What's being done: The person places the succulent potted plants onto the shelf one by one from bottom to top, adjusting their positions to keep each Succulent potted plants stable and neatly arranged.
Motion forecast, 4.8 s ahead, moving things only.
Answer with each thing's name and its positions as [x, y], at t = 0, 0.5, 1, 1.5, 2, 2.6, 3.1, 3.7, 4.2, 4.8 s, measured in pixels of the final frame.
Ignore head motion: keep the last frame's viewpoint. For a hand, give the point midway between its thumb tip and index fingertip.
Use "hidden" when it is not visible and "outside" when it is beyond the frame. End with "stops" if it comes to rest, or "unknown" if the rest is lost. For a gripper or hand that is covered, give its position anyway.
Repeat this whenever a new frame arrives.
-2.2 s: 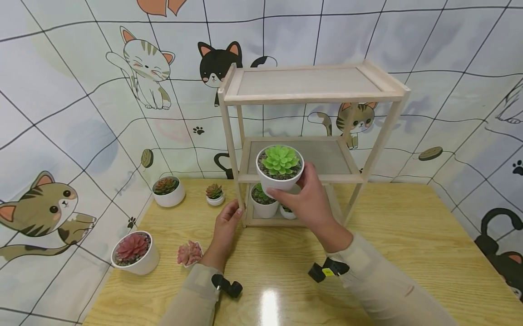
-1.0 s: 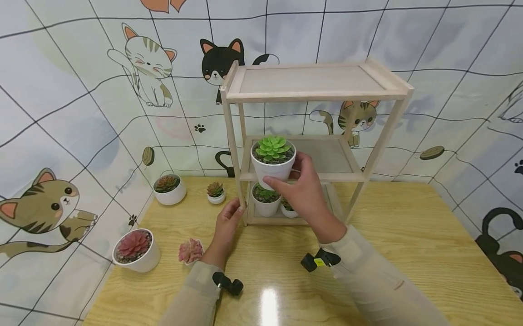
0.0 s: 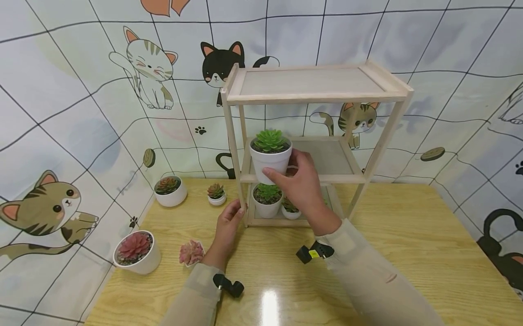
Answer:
green succulent in large white pot: [270, 155] [269, 152] [266, 150] stops
right hand: [278, 160] [282, 161] [280, 164] [278, 164] [277, 166] [277, 168] [277, 168] [310, 179] [353, 190] [367, 196]

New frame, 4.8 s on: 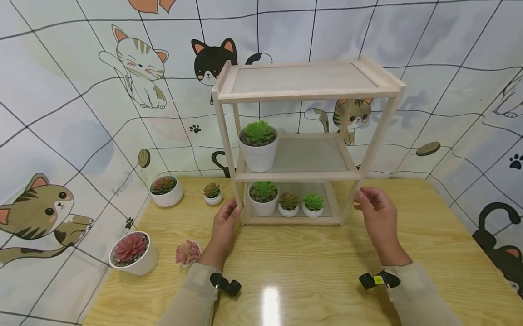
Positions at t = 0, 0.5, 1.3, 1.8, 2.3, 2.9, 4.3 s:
pink succulent in small square white pot: [189, 254] [189, 254] [189, 254] [189, 254] [189, 254] [189, 254] [198, 238]
left hand: [243, 203] [243, 203] [237, 199] [208, 199] [189, 216] [192, 243] [203, 237]
right hand: [362, 193] [354, 201] stops

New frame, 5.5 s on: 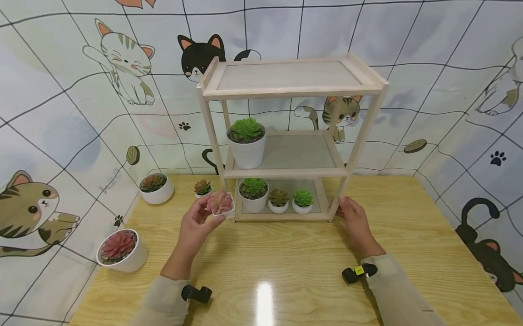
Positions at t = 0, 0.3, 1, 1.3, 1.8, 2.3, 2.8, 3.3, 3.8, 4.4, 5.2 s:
pink succulent in small square white pot: [221, 205] [234, 200] [258, 187] [262, 182] [270, 175] [278, 166] [279, 162] [279, 159] [280, 156] [281, 153] [284, 151]
left hand: [222, 206] [234, 203] [259, 188] [262, 183] [270, 177] [275, 169] [276, 166] [278, 163] stops

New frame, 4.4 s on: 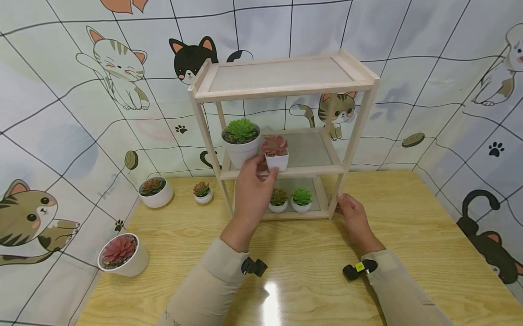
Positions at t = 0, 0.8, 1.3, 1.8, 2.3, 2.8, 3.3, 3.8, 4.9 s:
red succulent in large round white pot: [123, 254] [123, 254] [123, 254] [123, 254] [123, 254] [123, 254] [123, 254] [123, 254] [129, 240]
left hand: [276, 163] [277, 163] [277, 163] [272, 168] [248, 175] [214, 184] [166, 201] [126, 224] [132, 240]

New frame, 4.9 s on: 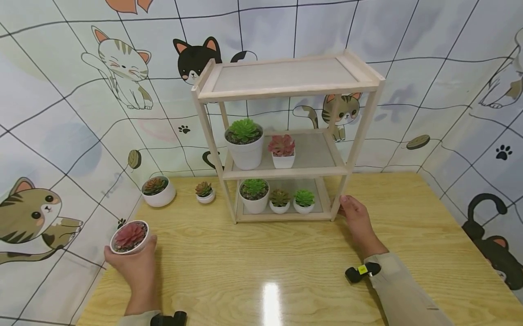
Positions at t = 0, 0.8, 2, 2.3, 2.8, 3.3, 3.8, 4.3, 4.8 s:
red succulent in large round white pot: [132, 239] [135, 236] [165, 209] [177, 203] [192, 197] [204, 194] [216, 191] [236, 187] [269, 184]
left hand: [134, 239] [141, 235] [170, 210] [182, 205] [197, 200] [207, 196] [219, 194] [238, 190] [272, 187]

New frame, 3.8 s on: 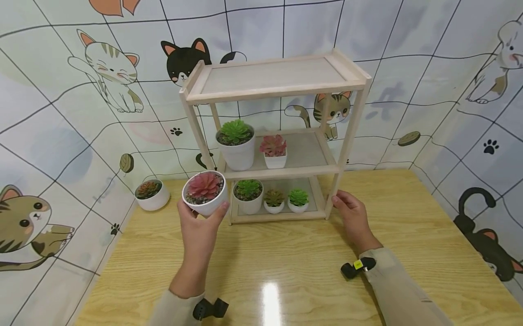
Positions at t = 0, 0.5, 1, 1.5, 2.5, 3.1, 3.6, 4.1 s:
red succulent in large round white pot: [205, 193] [224, 188] [257, 184] [278, 175] [303, 165] [307, 158] [308, 154] [309, 151]
left hand: [212, 196] [231, 191] [264, 187] [285, 179] [306, 170] [308, 162] stops

